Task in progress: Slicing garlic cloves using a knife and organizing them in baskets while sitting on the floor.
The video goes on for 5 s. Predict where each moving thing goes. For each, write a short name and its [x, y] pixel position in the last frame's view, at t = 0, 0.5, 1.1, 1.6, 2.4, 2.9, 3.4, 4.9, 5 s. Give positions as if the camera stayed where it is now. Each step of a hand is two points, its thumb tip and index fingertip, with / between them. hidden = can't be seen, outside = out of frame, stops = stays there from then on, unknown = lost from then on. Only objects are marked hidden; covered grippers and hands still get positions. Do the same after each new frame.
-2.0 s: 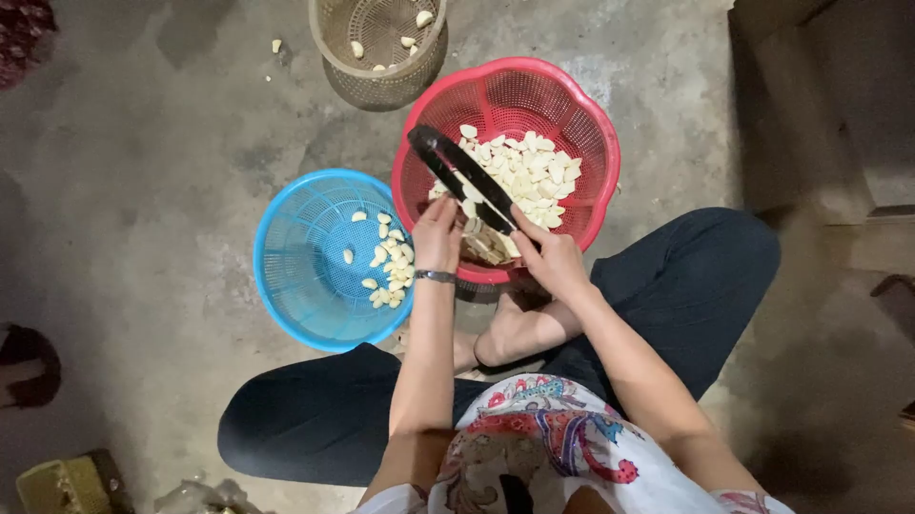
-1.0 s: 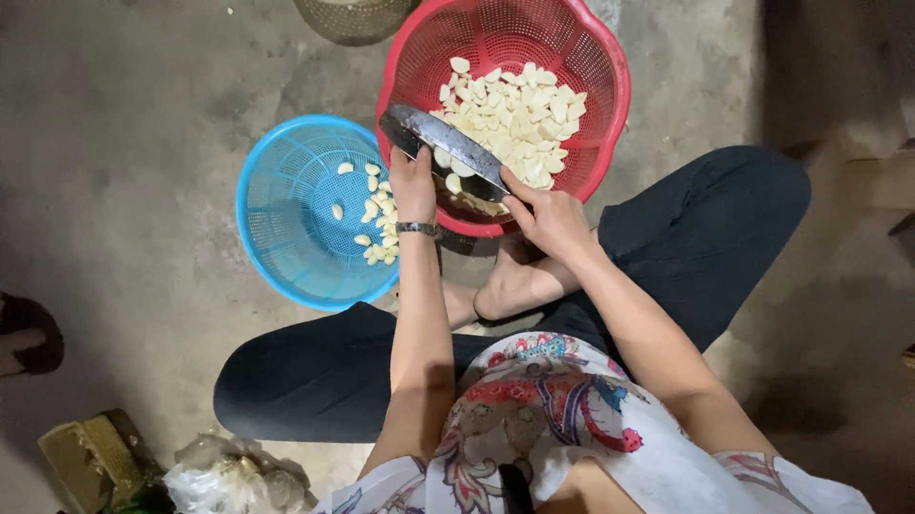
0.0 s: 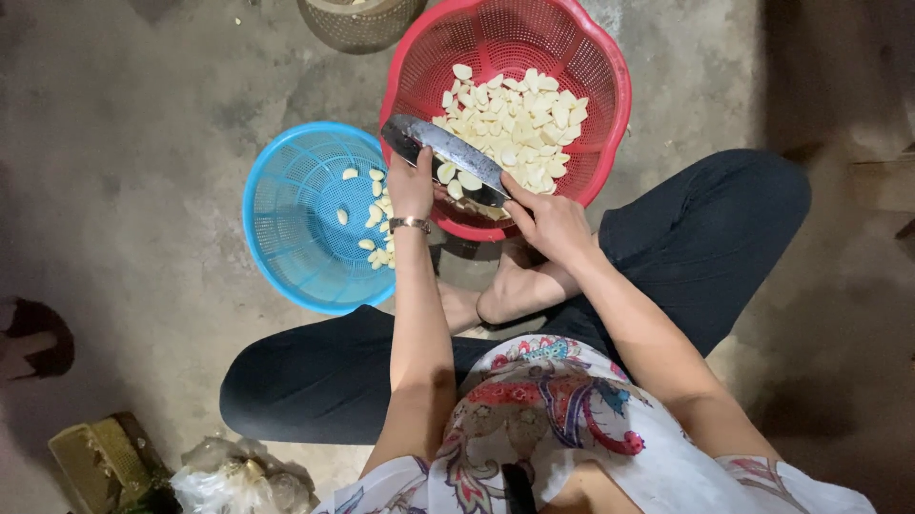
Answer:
long dark slotted knife: [448, 160] [445, 162] [466, 140] [468, 141] [440, 149] [445, 144] [449, 145] [461, 135] [462, 135]
peeled garlic clove: [342, 216] [342, 216] [342, 216] [342, 216] [342, 216] [342, 216] [342, 216] [350, 206] [346, 188]
left hand: [427, 149]/[417, 153] [422, 144]/[410, 137] [430, 150]/[395, 128] [363, 193]/[357, 171] [426, 151]/[417, 139] [441, 182]/[443, 171] [414, 132]/[414, 130] [361, 221]/[354, 213] [365, 210]/[336, 193]

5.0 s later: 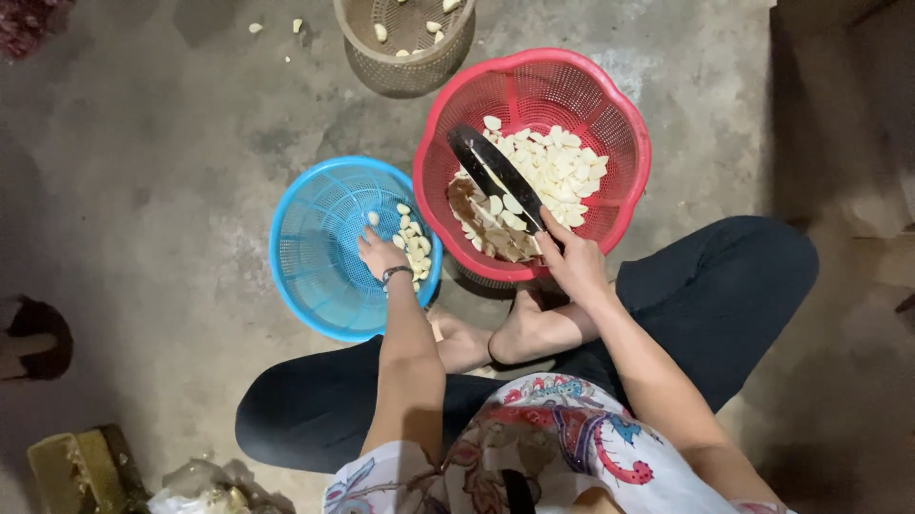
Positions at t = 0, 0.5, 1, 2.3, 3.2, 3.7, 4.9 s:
long dark slotted knife: [497, 177] [497, 182] [475, 185] [476, 190] [476, 192] [502, 176] [472, 182]
peeled garlic clove: [373, 218] [395, 201] [425, 177] hidden hidden hidden hidden
left hand: [388, 241]/[363, 223] [383, 221]/[389, 217] [429, 182]/[419, 172] [451, 183]/[453, 183] [453, 181]/[435, 177] [422, 199]/[418, 185] [449, 193]/[441, 180]
right hand: [539, 240]/[539, 212] [539, 241]/[538, 215] [529, 247]/[526, 219] [530, 250]/[523, 225] [531, 246]/[525, 220] [541, 239]/[540, 211] [529, 244]/[526, 216]

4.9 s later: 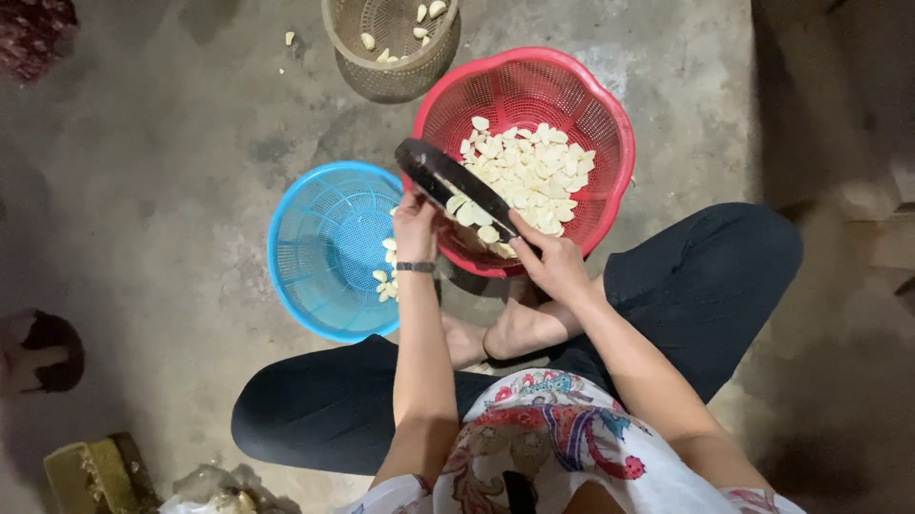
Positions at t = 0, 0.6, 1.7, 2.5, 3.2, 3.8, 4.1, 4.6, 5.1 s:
long dark slotted knife: [456, 186] [464, 175] [460, 192] [464, 191] [459, 194] [488, 171] [483, 172] [470, 177] [454, 190]
peeled garlic clove: hidden [393, 215] [393, 215] [393, 215] [393, 215] [393, 215] [400, 203] [411, 184] [425, 186]
left hand: [436, 196]/[428, 184] [457, 201]/[454, 188] [431, 185]/[420, 170] [439, 191]/[424, 182] [434, 189]/[412, 179] [488, 216]/[482, 212] [403, 220]/[389, 201] [403, 186]/[399, 177] [439, 193]/[436, 185]
right hand: [517, 244]/[512, 216] [520, 238]/[515, 210] [519, 246]/[511, 220] [521, 243]/[513, 217] [518, 246]/[510, 220] [530, 230]/[536, 193] [526, 234]/[533, 196] [518, 240]/[518, 206] [515, 245]/[508, 216]

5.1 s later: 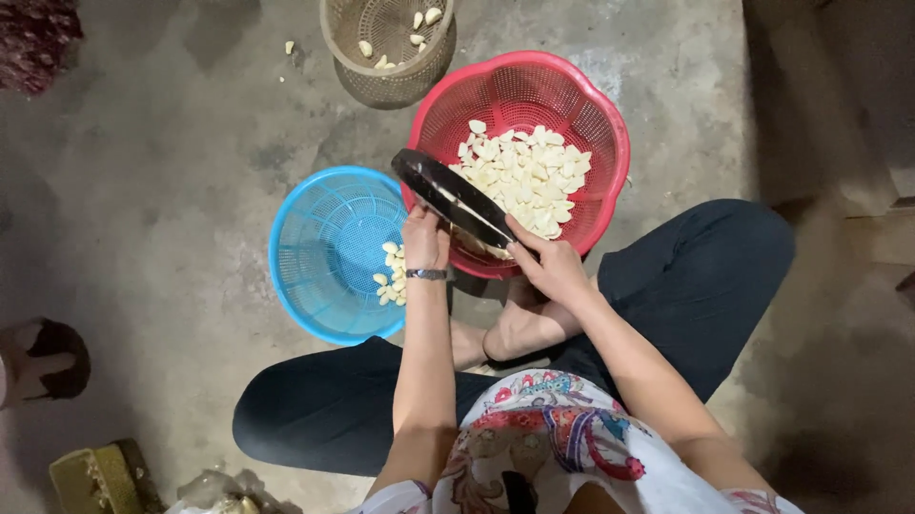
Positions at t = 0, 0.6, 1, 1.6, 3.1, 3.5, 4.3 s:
long dark slotted knife: [453, 197] [467, 183] [461, 196] [456, 204] [467, 203] [470, 194] [468, 194]
left hand: [438, 199]/[435, 192] [456, 209]/[455, 200] [431, 182]/[434, 178] [435, 192]/[422, 183] [440, 205]/[442, 202] [386, 271]/[362, 279] [388, 226]/[380, 216]

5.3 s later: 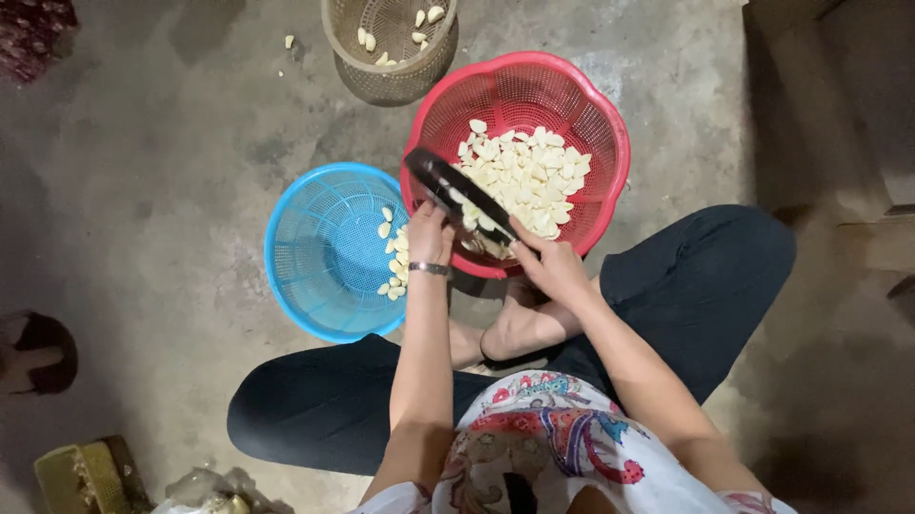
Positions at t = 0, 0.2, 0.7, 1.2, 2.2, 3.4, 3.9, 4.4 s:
long dark slotted knife: [462, 194] [467, 193] [462, 203] [460, 206] [483, 181] [461, 192] stops
left hand: [447, 205]/[445, 195] [443, 191]/[446, 186] [437, 186]/[427, 179] [436, 187]/[422, 180] [500, 218]/[497, 212] [451, 199]/[443, 188] [451, 201]/[448, 193] [442, 188]/[448, 181]
right hand: [516, 250]/[509, 225] [516, 247]/[511, 221] [519, 254]/[511, 229] [518, 253]/[510, 225] [528, 236]/[526, 206] [515, 249]/[511, 218] stops

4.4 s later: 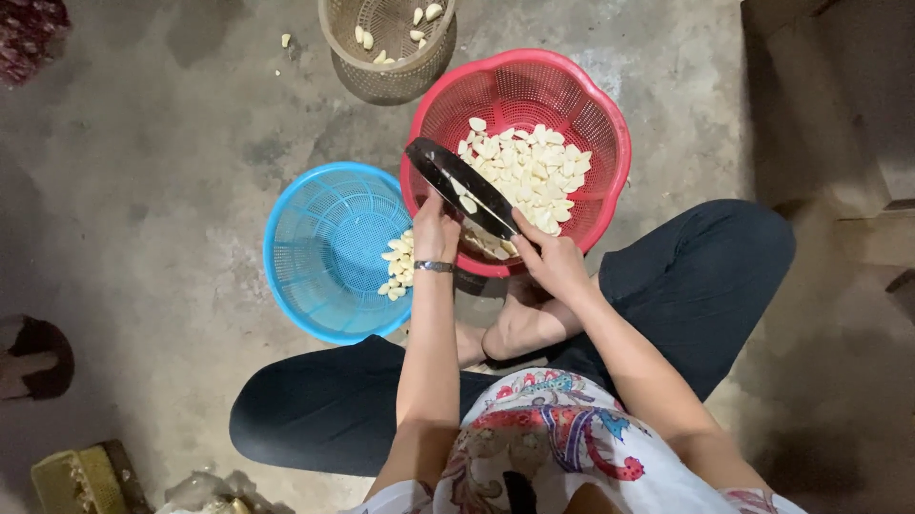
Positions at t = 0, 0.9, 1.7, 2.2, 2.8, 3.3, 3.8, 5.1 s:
long dark slotted knife: [463, 187] [460, 191] [483, 171] [459, 179] [478, 155] [457, 201] [475, 200] [471, 208]
left hand: [438, 183]/[444, 177] [446, 188]/[432, 180] [414, 238]/[404, 228] [423, 231]/[405, 216] [444, 169]/[447, 161] [441, 203]/[436, 194] [453, 217]/[454, 210] [448, 187]/[430, 178]
right hand: [518, 244]/[514, 215] [517, 244]/[512, 216] [526, 235]/[524, 205] [517, 249]/[512, 219] [524, 234]/[524, 204] [511, 262]/[506, 234] [515, 260]/[512, 237] [521, 264]/[516, 239]

